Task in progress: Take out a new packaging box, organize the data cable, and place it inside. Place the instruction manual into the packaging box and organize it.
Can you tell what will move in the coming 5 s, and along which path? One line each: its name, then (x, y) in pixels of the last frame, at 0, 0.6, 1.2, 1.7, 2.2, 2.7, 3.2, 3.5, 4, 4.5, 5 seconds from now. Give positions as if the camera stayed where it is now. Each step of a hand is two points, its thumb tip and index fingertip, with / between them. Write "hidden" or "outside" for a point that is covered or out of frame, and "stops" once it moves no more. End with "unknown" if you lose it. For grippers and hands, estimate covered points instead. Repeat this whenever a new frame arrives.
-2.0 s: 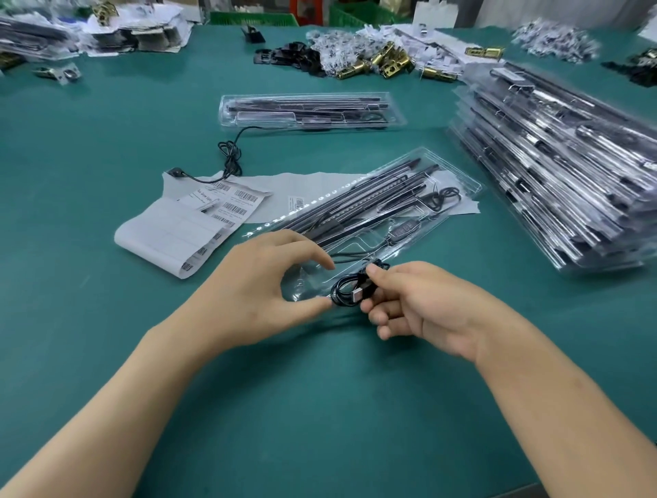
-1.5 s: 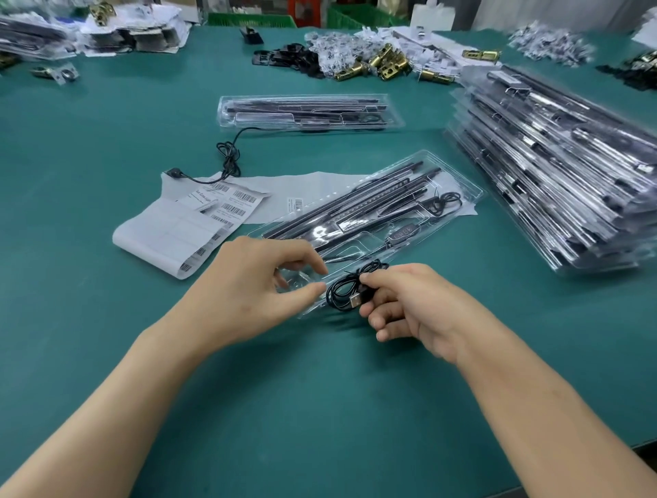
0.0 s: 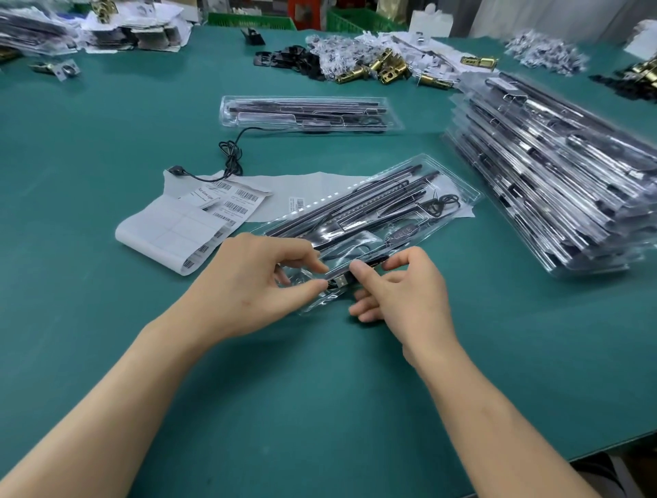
clear plastic packaging box with black rods: (364, 216) (367, 217) (371, 216) (375, 215) (376, 216) (369, 219) (370, 208) (376, 220) (323, 245) stops
coiled black USB cable: (344, 277) (345, 278) (346, 278) (338, 275) (332, 266) (341, 267) stops
small white instruction card: (204, 195) (204, 195) (204, 195) (204, 195) (204, 195) (204, 195) (204, 195) (200, 196) (195, 197) (196, 202) (218, 157)
left hand: (326, 282)/(325, 275) (326, 284)/(326, 277) (322, 282)/(322, 276) (323, 280)/(324, 276) (323, 284)/(323, 277) (327, 301)/(323, 290) (318, 320)/(323, 287) (213, 184)/(205, 170) (204, 208)/(185, 197) (194, 210)/(184, 198) (193, 210)/(177, 195)
right hand: (353, 260)/(382, 265) (361, 265)/(381, 261) (373, 277)/(373, 274) (350, 302)/(361, 262) (338, 297)/(350, 255) (396, 312)/(379, 293) (336, 287)/(327, 239) (329, 278)/(324, 247) (194, 199)/(190, 185) (212, 184)/(213, 187) (253, 139)/(251, 142)

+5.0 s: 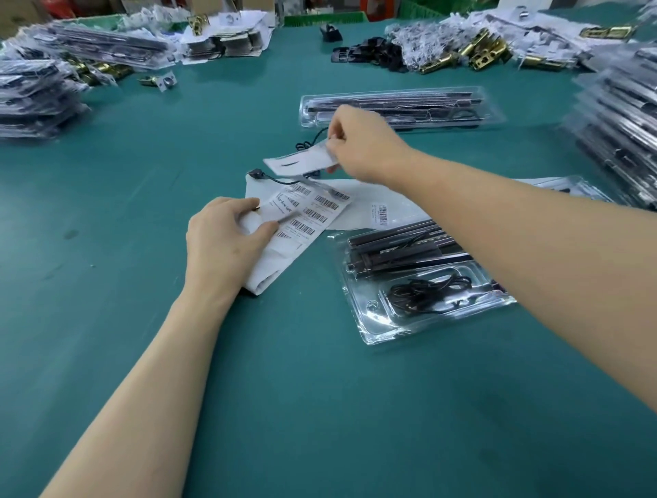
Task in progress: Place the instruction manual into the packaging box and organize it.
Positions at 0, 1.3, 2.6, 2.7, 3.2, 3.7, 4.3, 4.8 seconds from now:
clear plastic packaging box with black rods: (452, 267) (527, 261) (523, 259) (520, 257) (515, 254) (514, 252) (511, 248) (519, 246)
small white instruction card: (301, 160) (515, 361) (455, 314) (440, 309) (440, 305) (432, 303) (426, 305) (426, 306)
left hand: (273, 216)/(259, 199) (448, 322)/(433, 294) (440, 310)/(424, 304) (440, 316)/(426, 305) (438, 314)/(428, 306) (436, 311)/(427, 308) (420, 330)/(418, 315) (398, 329)/(413, 312)
right hand: (336, 140)/(333, 144) (546, 363)/(523, 362) (476, 315)/(479, 312) (458, 309)/(473, 306) (470, 313)/(480, 308) (483, 312)/(494, 312) (484, 305)/(478, 288) (491, 291)/(482, 291)

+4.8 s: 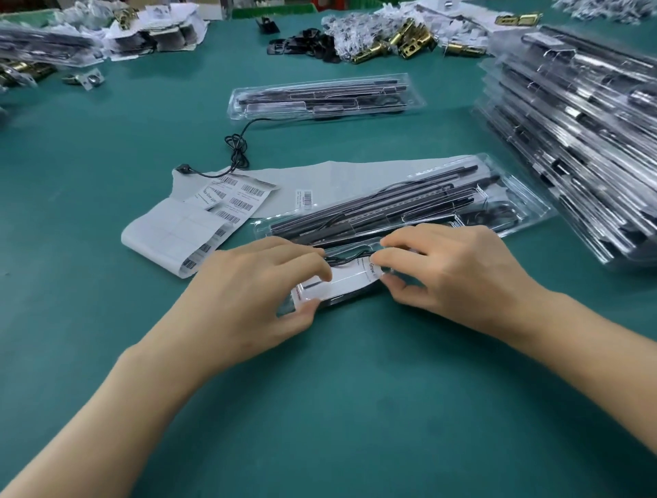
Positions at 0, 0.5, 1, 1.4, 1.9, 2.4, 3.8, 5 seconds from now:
clear plastic packaging box with black rods: (402, 216) (400, 217) (393, 216) (393, 217) (395, 219) (395, 221) (420, 229) (422, 228)
small white instruction card: (339, 280) (348, 274) (345, 263) (346, 263) (338, 274) (338, 275) (343, 277) (349, 274)
left hand: (308, 303)/(321, 285) (327, 282)/(324, 277) (324, 272)/(317, 269) (326, 274)/(315, 276) (318, 294)/(325, 277) (319, 302)/(322, 286) (319, 331)/(298, 293) (340, 311)/(336, 268)
right hand: (394, 260)/(388, 262) (386, 263)/(396, 270) (363, 321)/(356, 260) (353, 311)/(346, 239) (369, 305)/(354, 238) (386, 328)/(365, 273) (364, 303)/(359, 203) (364, 305)/(355, 210)

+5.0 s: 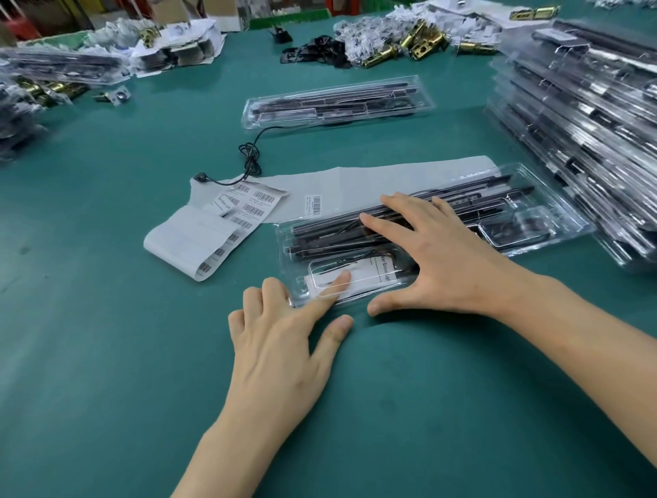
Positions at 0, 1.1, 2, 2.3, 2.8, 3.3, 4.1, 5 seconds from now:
clear plastic packaging box with black rods: (426, 231) (431, 226) (430, 226) (429, 225) (427, 226) (428, 223) (431, 223) (405, 239)
small white instruction card: (353, 276) (328, 283) (331, 281) (339, 283) (341, 283) (335, 276) stops
left hand: (344, 312)/(341, 270) (289, 306)/(293, 298) (323, 315)/(325, 302) (334, 314)/(331, 304) (337, 314)/(329, 296) (278, 269)/(277, 286) (315, 276)/(299, 271) (292, 271)/(277, 263)
right hand: (367, 306)/(361, 214) (328, 291)/(311, 245) (328, 292)/(314, 244) (327, 292)/(310, 249) (332, 291)/(313, 269) (328, 300)/(309, 272) (331, 280)/(321, 267) (304, 288)/(281, 178)

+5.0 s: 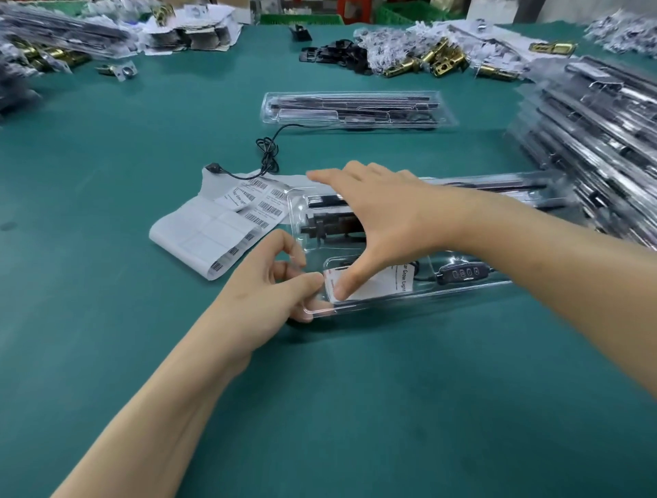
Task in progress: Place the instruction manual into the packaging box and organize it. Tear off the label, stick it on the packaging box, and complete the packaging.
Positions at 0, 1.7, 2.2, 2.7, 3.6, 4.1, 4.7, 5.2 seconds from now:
clear plastic packaging box with black rods: (436, 257) (457, 264) (452, 226) (416, 299) (429, 343) stops
small barcode label: (336, 209) (336, 209) (336, 209) (336, 209) (336, 209) (336, 209) (328, 209) (322, 212)
long white label backing strip: (298, 182) (298, 182) (298, 182) (298, 182) (298, 182) (375, 197) (348, 199) (351, 201)
left hand: (316, 279)/(301, 269) (329, 284)/(298, 268) (363, 265)/(339, 243) (311, 275)/(314, 236) (350, 221)/(340, 193) (350, 222)/(338, 202) (316, 188)/(319, 191) (338, 187)/(324, 200)

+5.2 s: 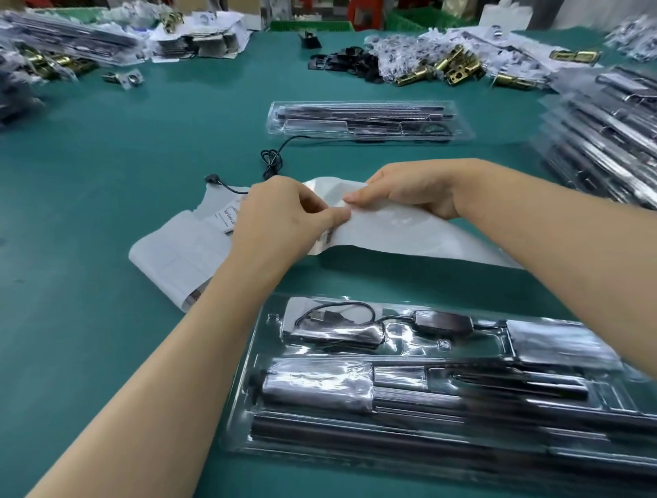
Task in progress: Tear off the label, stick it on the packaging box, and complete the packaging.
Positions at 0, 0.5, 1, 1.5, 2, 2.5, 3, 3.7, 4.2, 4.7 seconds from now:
small barcode label: (328, 234) (330, 231) (327, 230) (326, 224) (371, 181) (425, 248) (505, 235) (520, 250) (595, 330) (602, 339)
left hand: (347, 207)/(331, 220) (341, 212)/(339, 221) (330, 216)/(330, 217) (319, 217)/(321, 229) (355, 152)/(349, 156) (413, 222)/(370, 177) (466, 208)/(458, 228) (497, 261)/(495, 280) (573, 317)/(553, 316) (586, 333)/(555, 330)
right hand: (345, 204)/(352, 228) (340, 218)/(349, 221) (330, 199)/(336, 215) (343, 207)/(355, 218) (379, 150)/(379, 178) (439, 242)/(445, 261) (544, 266)/(517, 250) (579, 338)/(562, 279) (615, 312)/(629, 327) (615, 328)/(632, 339)

